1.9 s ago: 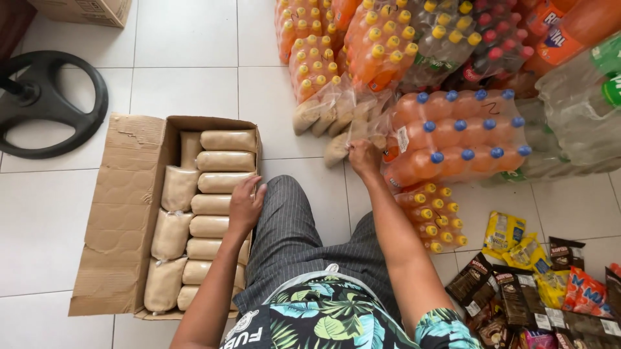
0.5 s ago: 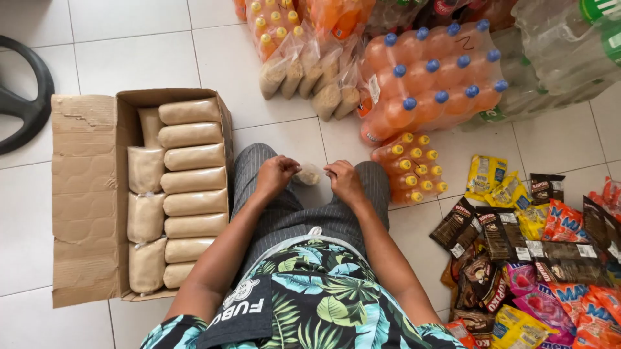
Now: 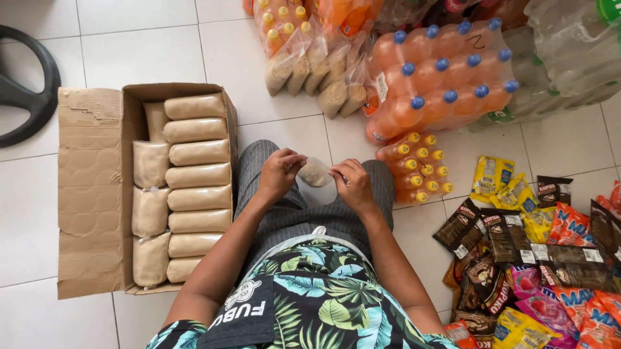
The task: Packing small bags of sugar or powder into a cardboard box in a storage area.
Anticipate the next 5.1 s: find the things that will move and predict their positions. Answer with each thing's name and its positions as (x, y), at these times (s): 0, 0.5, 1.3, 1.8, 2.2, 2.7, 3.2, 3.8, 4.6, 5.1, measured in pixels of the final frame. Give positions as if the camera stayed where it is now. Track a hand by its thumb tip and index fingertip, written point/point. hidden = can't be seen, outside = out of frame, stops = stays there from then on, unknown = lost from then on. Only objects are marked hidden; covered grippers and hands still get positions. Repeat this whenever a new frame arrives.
clear plastic bag of brown sugar: (314, 173) (317, 172) (308, 175) (318, 190) (327, 238) (337, 270) (328, 247) (321, 233) (325, 226) (315, 187)
left hand: (304, 162)/(305, 158) (305, 165)/(307, 163) (306, 169)/(308, 168) (306, 192)/(313, 149) (328, 251)/(367, 221) (354, 251)/(364, 269) (357, 223)/(347, 241) (341, 198)/(334, 208) (333, 179)/(333, 195) (313, 134)/(312, 151)
right hand: (330, 172)/(332, 168) (335, 170)/(335, 166) (308, 174)/(308, 161) (331, 189)/(326, 182) (360, 253)/(356, 225) (393, 162)/(364, 168) (356, 142)/(349, 154) (352, 158)/(339, 173) (365, 145)/(349, 158) (323, 219)/(310, 185)

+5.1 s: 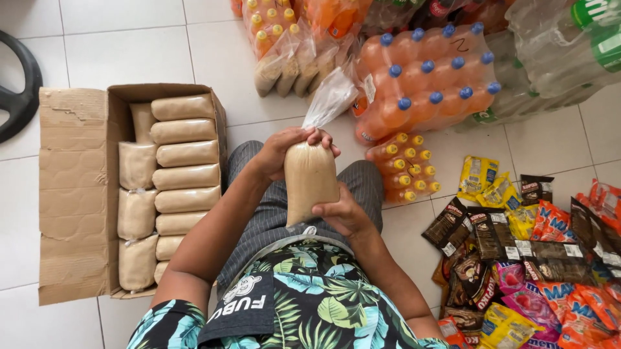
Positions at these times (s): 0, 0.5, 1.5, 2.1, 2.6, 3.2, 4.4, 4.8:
clear plastic bag of brown sugar: (310, 179) (314, 196) (325, 183) (325, 174) (314, 176) (320, 179) (310, 177) (320, 198)
left hand: (309, 127)/(307, 144) (321, 151)/(322, 169) (314, 136)/(320, 158) (296, 127)/(306, 148) (295, 130)/(306, 147) (294, 131)/(302, 151) (307, 130)/(312, 149) (329, 182)/(335, 185)
right hand: (318, 210)/(304, 179) (329, 197)/(314, 182) (356, 187)/(333, 172) (377, 183)/(356, 163) (347, 186)/(331, 167) (346, 176)/(300, 183) (320, 206)/(310, 173) (331, 182)/(325, 155)

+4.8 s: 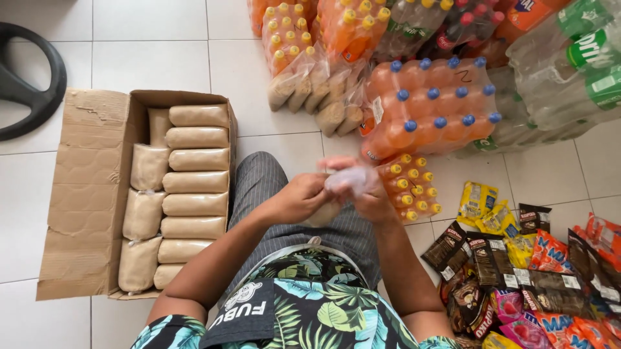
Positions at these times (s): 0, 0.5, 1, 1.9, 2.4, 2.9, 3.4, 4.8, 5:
clear plastic bag of brown sugar: (327, 206) (310, 238) (308, 227) (318, 236) (316, 206) (307, 229) (315, 238) (321, 268) (341, 279)
left hand: (336, 191)/(342, 196) (337, 204)/(341, 224) (330, 202)/(336, 206) (336, 199)/(340, 213) (331, 186)/(333, 179) (335, 200)/(338, 211) (341, 219)/(349, 218) (365, 236)/(383, 180) (372, 268)/(396, 269)
right hand: (340, 189)/(335, 165) (460, 151)/(400, 189) (551, 169)/(486, 177) (390, 120)/(356, 139) (384, 167)/(383, 150) (376, 145)/(344, 156) (457, 154)/(396, 188) (365, 230)/(367, 216) (404, 242)/(411, 219)

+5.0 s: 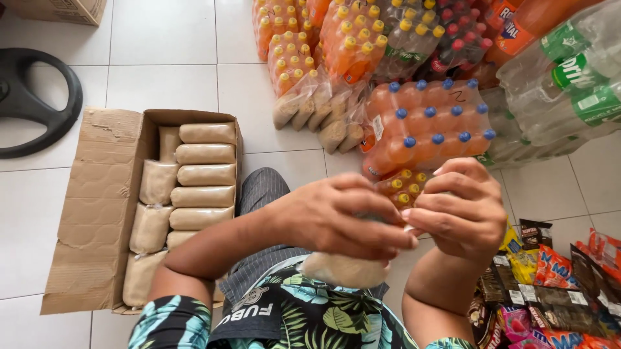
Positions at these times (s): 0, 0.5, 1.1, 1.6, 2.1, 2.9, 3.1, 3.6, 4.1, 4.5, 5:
clear plastic bag of brown sugar: (344, 267) (336, 229) (323, 200) (320, 193) (317, 194) (312, 213) stops
left hand: (373, 256)/(394, 253) (341, 209)/(339, 201) (324, 191)/(314, 188) (319, 189)/(316, 193) (315, 194)/(310, 197) (313, 207)/(309, 207) (312, 208)/(309, 208) (312, 207)/(311, 205) (309, 206)/(311, 203) (310, 205)/(311, 205) (310, 209)/(305, 210)
right hand: (402, 232)/(408, 211) (375, 184)/(376, 179) (331, 184)/(334, 188) (329, 186)/(330, 191) (310, 201)/(312, 203) (315, 204)/(312, 196) (313, 203)/(312, 198) stops

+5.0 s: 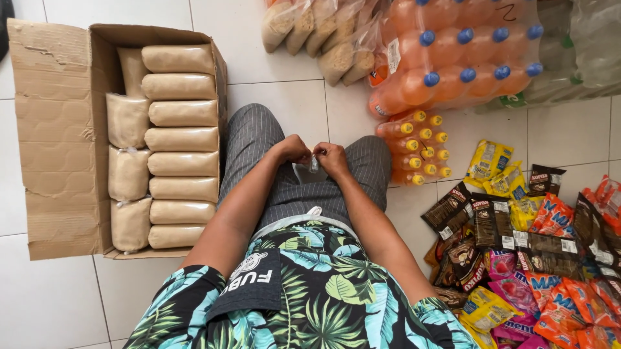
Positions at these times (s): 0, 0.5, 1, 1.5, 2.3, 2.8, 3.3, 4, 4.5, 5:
clear plastic bag of brown sugar: (310, 168) (310, 167) (312, 164) (311, 164) (311, 163) (312, 161) (313, 158) (341, 194) (321, 174) (327, 171)
left hand: (308, 156)/(303, 158) (311, 155)/(307, 160) (315, 158)/(308, 155) (316, 152)/(308, 159) (310, 149)/(302, 150) (312, 149)/(305, 153) (313, 152)/(309, 158) (340, 161)/(341, 170) (327, 171)/(321, 153) (325, 173)/(319, 149)
right hand: (316, 153)/(313, 150) (315, 152)/(312, 150) (314, 160)/(312, 149) (315, 154)/(312, 148) (310, 150)/(307, 144) (311, 156)/(310, 150) (306, 169)/(309, 140) (349, 231)/(349, 163) (325, 181)/(319, 165) (344, 169)/(328, 163)

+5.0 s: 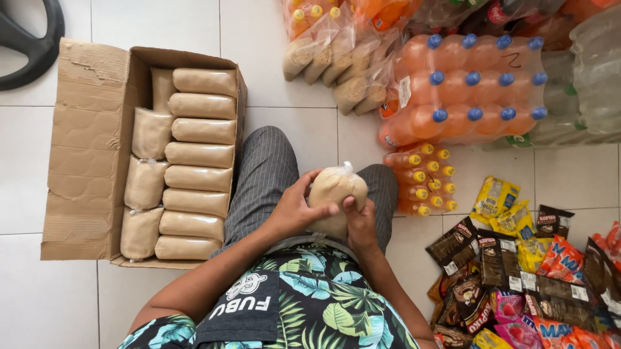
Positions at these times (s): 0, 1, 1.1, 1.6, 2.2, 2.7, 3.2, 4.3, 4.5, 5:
clear plastic bag of brown sugar: (336, 201) (307, 196) (303, 188) (318, 190) (318, 186) (308, 188) (234, 142) (140, 82) (142, 84) (135, 85)
left hand: (334, 203)/(329, 178) (320, 222)/(310, 187) (318, 211)/(309, 181) (312, 203)/(294, 157) (302, 180)/(297, 168) (286, 183)/(291, 181) (219, 159)/(225, 158) (135, 101)/(127, 97) (141, 103)/(133, 99) (143, 105)/(134, 101)
right hand: (353, 200)/(337, 192) (345, 232)/(339, 158) (339, 222)/(327, 163) (346, 204)/(338, 182) (347, 185)/(339, 168) (328, 171)/(323, 168) (255, 139)/(249, 131) (163, 77)/(151, 56) (152, 79)/(141, 60) (139, 87)/(128, 67)

